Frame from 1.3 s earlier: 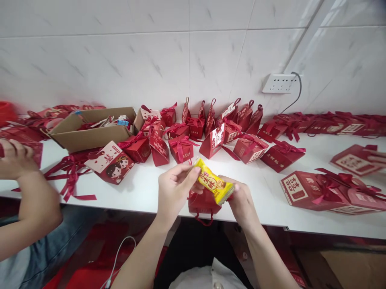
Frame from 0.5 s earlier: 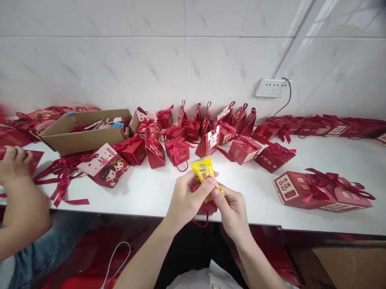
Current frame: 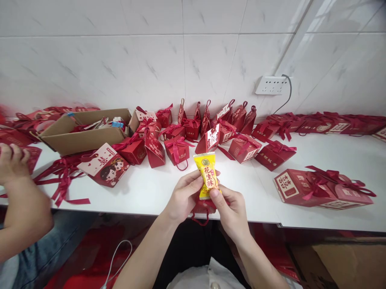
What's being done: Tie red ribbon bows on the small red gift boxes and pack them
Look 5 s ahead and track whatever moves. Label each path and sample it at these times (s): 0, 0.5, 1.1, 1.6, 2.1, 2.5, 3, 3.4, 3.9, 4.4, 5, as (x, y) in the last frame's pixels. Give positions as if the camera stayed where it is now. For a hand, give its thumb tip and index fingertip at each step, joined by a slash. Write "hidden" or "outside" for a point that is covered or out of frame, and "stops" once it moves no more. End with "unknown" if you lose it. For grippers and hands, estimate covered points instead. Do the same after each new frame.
yellow wrapped candy: (207, 175) (209, 171) (209, 172) (207, 172) (146, 158) (137, 183) (132, 184) stops
small red gift box with ribbon: (204, 205) (204, 205) (204, 205) (204, 205) (195, 194) (195, 199) (201, 203) (201, 199) (202, 202) (200, 205) (198, 205)
left hand: (205, 174)/(217, 173) (206, 172)/(220, 171) (203, 171)/(219, 172) (206, 172)/(214, 178) (149, 160)/(153, 160) (140, 179)/(139, 180) (205, 216)/(202, 188) (196, 173)/(196, 188) (178, 142)/(185, 153) (194, 139)/(200, 146) (207, 152)/(204, 171)
right hand: (209, 188)/(203, 204) (210, 186)/(207, 205) (210, 186)/(210, 209) (208, 186)/(204, 205) (200, 193)/(195, 203) (203, 200)/(200, 213) (219, 190)/(209, 192) (216, 161)/(209, 159) (221, 147)/(220, 135) (216, 144)/(214, 136) (209, 150)/(209, 150)

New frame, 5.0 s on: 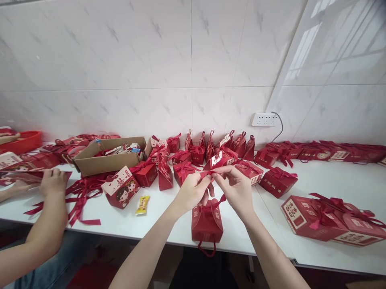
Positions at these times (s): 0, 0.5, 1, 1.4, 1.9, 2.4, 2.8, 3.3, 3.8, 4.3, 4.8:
small red gift box with ribbon: (207, 222) (203, 222) (195, 226) (197, 227) (205, 216) (208, 216) stops
left hand: (213, 175)/(212, 191) (214, 175)/(214, 200) (206, 178)/(219, 189) (212, 186)/(223, 197) (198, 174)/(211, 179) (178, 180)/(182, 188) (169, 198)/(168, 214) (175, 205)/(172, 201) (196, 207)/(190, 218) (195, 209)/(191, 222) (190, 207)/(188, 214)
right hand: (215, 173)/(215, 174) (217, 177)/(218, 168) (218, 205)/(209, 202) (216, 198)/(223, 189) (215, 184)/(211, 182) (239, 184)/(245, 177) (260, 202)/(264, 197) (246, 215)/(250, 211) (224, 204)/(229, 220) (223, 212)/(228, 222) (228, 213)/(234, 224)

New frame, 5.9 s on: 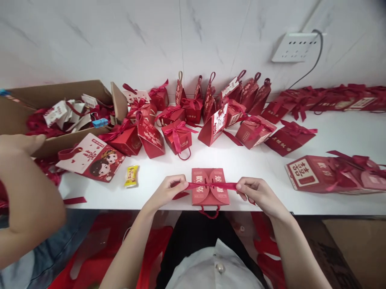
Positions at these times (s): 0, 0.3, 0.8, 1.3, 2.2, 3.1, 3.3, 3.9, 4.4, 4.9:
yellow wrapped candy: (131, 176) (131, 176) (131, 176) (131, 176) (156, 179) (149, 188) stops
left hand: (188, 181)/(178, 191) (186, 182)/(177, 191) (194, 185)/(187, 196) (143, 173)/(127, 168) (164, 182)/(157, 174) (197, 192)/(187, 197) (200, 183)/(197, 190) (211, 167)/(210, 168) (205, 184)/(211, 181) (211, 179)/(209, 178)
right hand: (234, 184)/(239, 195) (235, 182)/(240, 193) (233, 187)/(229, 194) (210, 181)/(206, 184) (218, 177)/(211, 179) (214, 176)/(212, 175) (212, 176)/(208, 172) (214, 180)/(208, 183) (215, 177)/(212, 180) (216, 176)/(212, 178)

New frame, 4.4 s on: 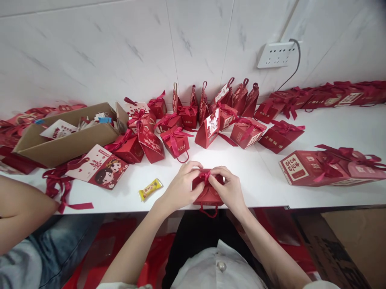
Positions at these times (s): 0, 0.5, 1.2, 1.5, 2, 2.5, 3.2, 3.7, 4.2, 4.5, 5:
left hand: (201, 182)/(206, 179) (206, 177)/(205, 177) (201, 172)/(199, 178) (205, 173)/(204, 175) (204, 173)/(201, 179) (201, 176)/(200, 180) (199, 184)/(197, 188) (197, 186)/(195, 192) (197, 184)/(195, 192) (196, 184)/(195, 193) (194, 182)/(191, 191)
right hand: (210, 175)/(207, 178) (210, 175)/(207, 176) (211, 174)/(211, 175) (211, 174)/(209, 175) (211, 189)/(211, 188) (214, 185)/(212, 189) (222, 186)/(223, 192) (226, 185)/(233, 201) (217, 188)/(226, 199) (219, 186)/(226, 198) (222, 184)/(226, 192)

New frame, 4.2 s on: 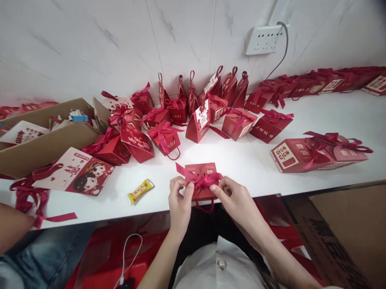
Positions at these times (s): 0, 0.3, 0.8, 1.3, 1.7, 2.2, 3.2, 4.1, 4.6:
left hand: (189, 183)/(187, 191) (188, 182)/(187, 192) (186, 181)/(183, 191) (180, 183)/(180, 192) (181, 183)/(179, 189) (184, 187)/(181, 184) (186, 189)/(201, 177) (187, 186)/(198, 170) (187, 184)/(198, 169)
right hand: (209, 185)/(220, 195) (212, 183)/(220, 194) (215, 181)/(220, 188) (218, 178)/(223, 186) (199, 166)/(200, 169) (188, 174)/(190, 180) (215, 179)/(223, 187) (204, 181)/(206, 177) (207, 173)/(215, 181)

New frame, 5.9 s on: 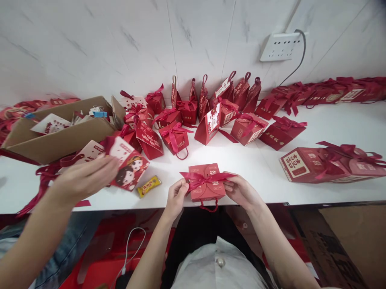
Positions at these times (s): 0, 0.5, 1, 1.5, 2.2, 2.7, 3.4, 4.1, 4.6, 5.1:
left hand: (188, 182)/(181, 193) (206, 181)/(209, 178) (210, 180)/(210, 178) (205, 177)/(207, 175) (201, 177)/(198, 171) (199, 183)/(201, 184) (201, 182)/(205, 178) (195, 183)/(190, 190) (189, 177)/(185, 189) (193, 179)/(186, 186)
right hand: (223, 178)/(232, 182) (221, 183)/(225, 181) (222, 172)/(222, 175) (217, 158)/(214, 155) (196, 155)/(196, 159) (191, 173)/(187, 172) (190, 155)/(190, 158) (215, 183)/(224, 191) (224, 175)/(230, 183) (227, 168)/(225, 178)

